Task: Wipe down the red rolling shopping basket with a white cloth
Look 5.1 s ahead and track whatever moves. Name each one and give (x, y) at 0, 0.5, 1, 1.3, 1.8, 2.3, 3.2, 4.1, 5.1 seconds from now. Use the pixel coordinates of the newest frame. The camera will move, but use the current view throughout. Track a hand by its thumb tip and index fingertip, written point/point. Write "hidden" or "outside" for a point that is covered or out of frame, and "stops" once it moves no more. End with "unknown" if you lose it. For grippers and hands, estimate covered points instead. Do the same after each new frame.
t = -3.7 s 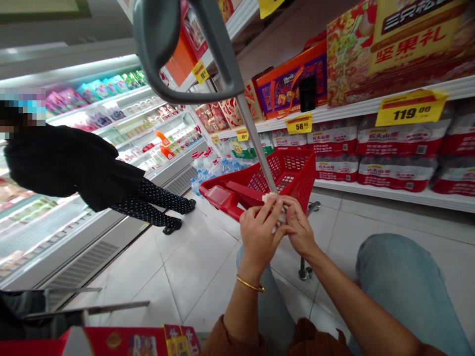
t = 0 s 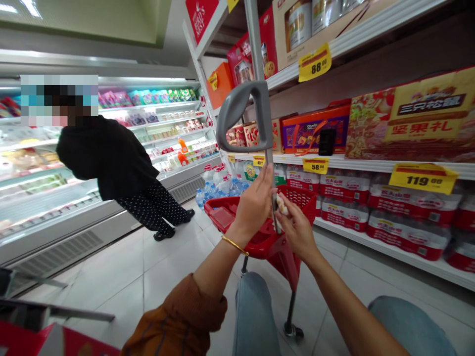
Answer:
red rolling shopping basket: (263, 225) (256, 225) (255, 218) (250, 223) (247, 226) (254, 227) (257, 231) (274, 214) (284, 221)
white cloth: (281, 204) (269, 189) (277, 214) (277, 179) (276, 196) (278, 224) (283, 232) (288, 240) (282, 245)
left hand: (273, 189)/(274, 163) (263, 174)/(277, 158) (264, 172)/(282, 162) (267, 170)/(277, 166) (270, 172)/(286, 166) (272, 186)/(285, 179) (277, 207)/(282, 209) (287, 239)/(287, 225) (278, 244)/(284, 232)
right hand: (276, 212)/(278, 193) (271, 190)/(268, 169) (276, 214)/(278, 198) (269, 178)/(272, 163) (271, 197)/(270, 190) (276, 226)/(276, 213) (281, 236)/(280, 218) (287, 244)/(290, 227) (281, 248)/(286, 233)

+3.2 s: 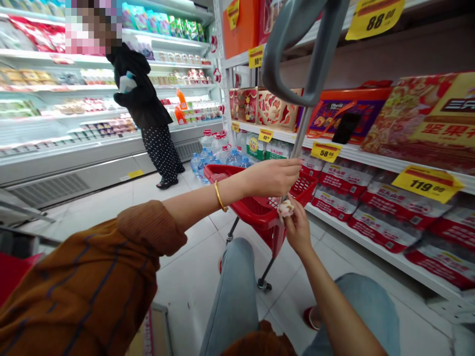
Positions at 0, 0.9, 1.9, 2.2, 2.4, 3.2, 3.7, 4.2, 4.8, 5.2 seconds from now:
red rolling shopping basket: (261, 203) (280, 190) (286, 198) (286, 198) (285, 197) (287, 198) (280, 197) (271, 197) (274, 199) (269, 197)
white cloth: (286, 209) (289, 216) (279, 220) (280, 219) (278, 224) (279, 225) (273, 236) (273, 243) (276, 235) (275, 243)
left hand: (292, 182)/(295, 185) (289, 215)/(291, 203) (277, 218)/(283, 209) (276, 220)/(283, 212) (273, 223)/(278, 216) (275, 228)/(280, 220) (274, 234)/(276, 228) (271, 236)/(275, 229) (271, 239)/(276, 234) (271, 243)/(274, 238)
right hand: (284, 211)/(286, 194) (287, 220)/(294, 205) (277, 223)/(284, 210) (276, 224)/(282, 211) (273, 230)/(278, 218) (276, 231)/(282, 219) (271, 239)/(277, 228) (272, 247)/(276, 239) (272, 241)/(279, 231) (274, 247)/(277, 239)

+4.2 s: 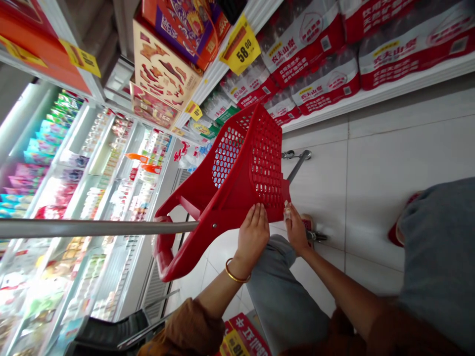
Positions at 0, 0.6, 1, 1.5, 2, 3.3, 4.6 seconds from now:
white cloth: (286, 211) (273, 212) (287, 211) (280, 208) (287, 210) (283, 196) (276, 191)
left hand: (264, 223)/(265, 209) (270, 223)/(272, 210) (275, 223)/(277, 212) (279, 221)/(280, 209) (276, 217)/(276, 206) (268, 203)/(267, 194) (256, 199)/(256, 188)
right hand: (288, 216)/(286, 203) (273, 221)/(271, 205) (288, 217)/(286, 204) (282, 216)/(280, 202) (288, 216)/(285, 203) (285, 200)/(281, 190) (278, 195)/(274, 186)

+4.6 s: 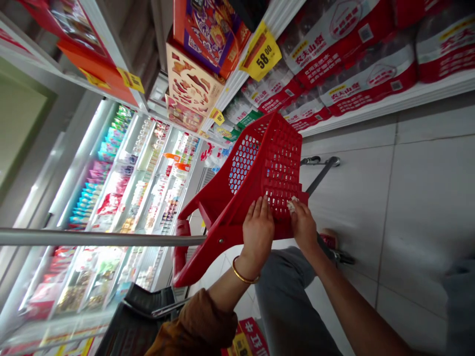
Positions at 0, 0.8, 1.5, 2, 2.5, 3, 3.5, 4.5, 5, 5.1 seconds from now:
white cloth: (292, 205) (271, 199) (254, 198) (262, 197) (273, 205) (261, 208) (252, 200) (278, 208) (270, 200) (272, 201)
left hand: (267, 215)/(269, 203) (261, 215)/(258, 199) (250, 207)/(249, 190) (250, 204)/(246, 188) (245, 208)/(243, 190) (240, 216)/(239, 201) (246, 209)/(242, 193) (261, 215)/(262, 196) (263, 216)/(265, 198) (263, 216)/(265, 198)
right hand: (294, 210)/(290, 199) (276, 208)/(269, 193) (261, 205)/(252, 191) (264, 207)/(256, 193) (279, 212)/(271, 198) (268, 215)/(260, 199) (253, 212)/(246, 196) (274, 220)/(272, 206) (269, 214)/(265, 200) (271, 215)/(267, 202)

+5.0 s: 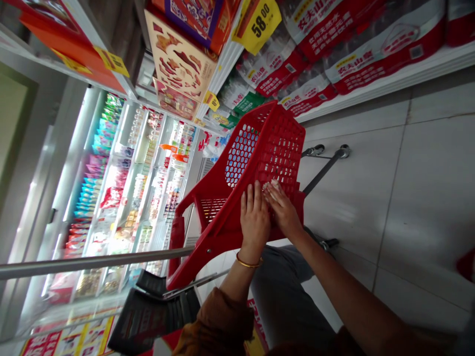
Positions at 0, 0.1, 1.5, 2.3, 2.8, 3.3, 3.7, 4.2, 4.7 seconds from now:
white cloth: (270, 189) (272, 190) (294, 206) (279, 196) (291, 206) (280, 195) (292, 201) (276, 189) (283, 192)
left hand: (263, 205)/(265, 187) (263, 206)/(264, 187) (254, 216)/(260, 193) (269, 208)/(270, 201) (269, 210)/(270, 202) (273, 211)/(274, 202) (273, 213)/(274, 205) (274, 212)/(274, 203) (267, 202)/(265, 190)
right hand: (269, 203)/(265, 189) (271, 204)/(267, 191) (289, 215)/(287, 203) (276, 208)/(272, 197) (287, 215)/(286, 202) (277, 205)/(276, 192) (288, 207)/(289, 194) (273, 199)/(272, 185) (277, 204)/(275, 192)

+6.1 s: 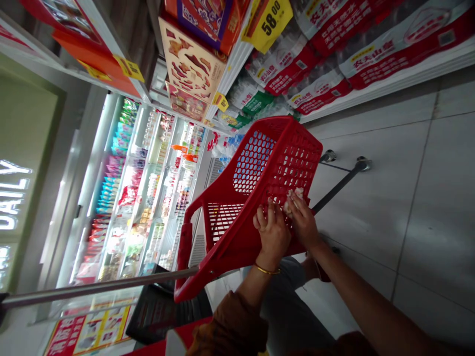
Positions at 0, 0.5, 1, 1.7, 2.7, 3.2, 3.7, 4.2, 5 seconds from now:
white cloth: (292, 200) (284, 201) (269, 191) (271, 194) (264, 196) (278, 209) (280, 205) (271, 187) (290, 201)
left hand: (279, 219)/(277, 203) (277, 220)/(276, 205) (271, 219)/(270, 206) (259, 205)/(253, 188) (258, 206)/(250, 189) (256, 212)/(249, 199) (260, 197)/(260, 178) (259, 199)/(263, 179) (264, 195)/(259, 179)
right hand: (290, 211)/(288, 198) (286, 209)/(280, 195) (269, 199)/(261, 185) (273, 202)/(267, 190) (267, 206)/(258, 194) (282, 216)/(273, 206) (284, 212)/(277, 201) (270, 199)/(266, 184) (291, 211)/(286, 200)

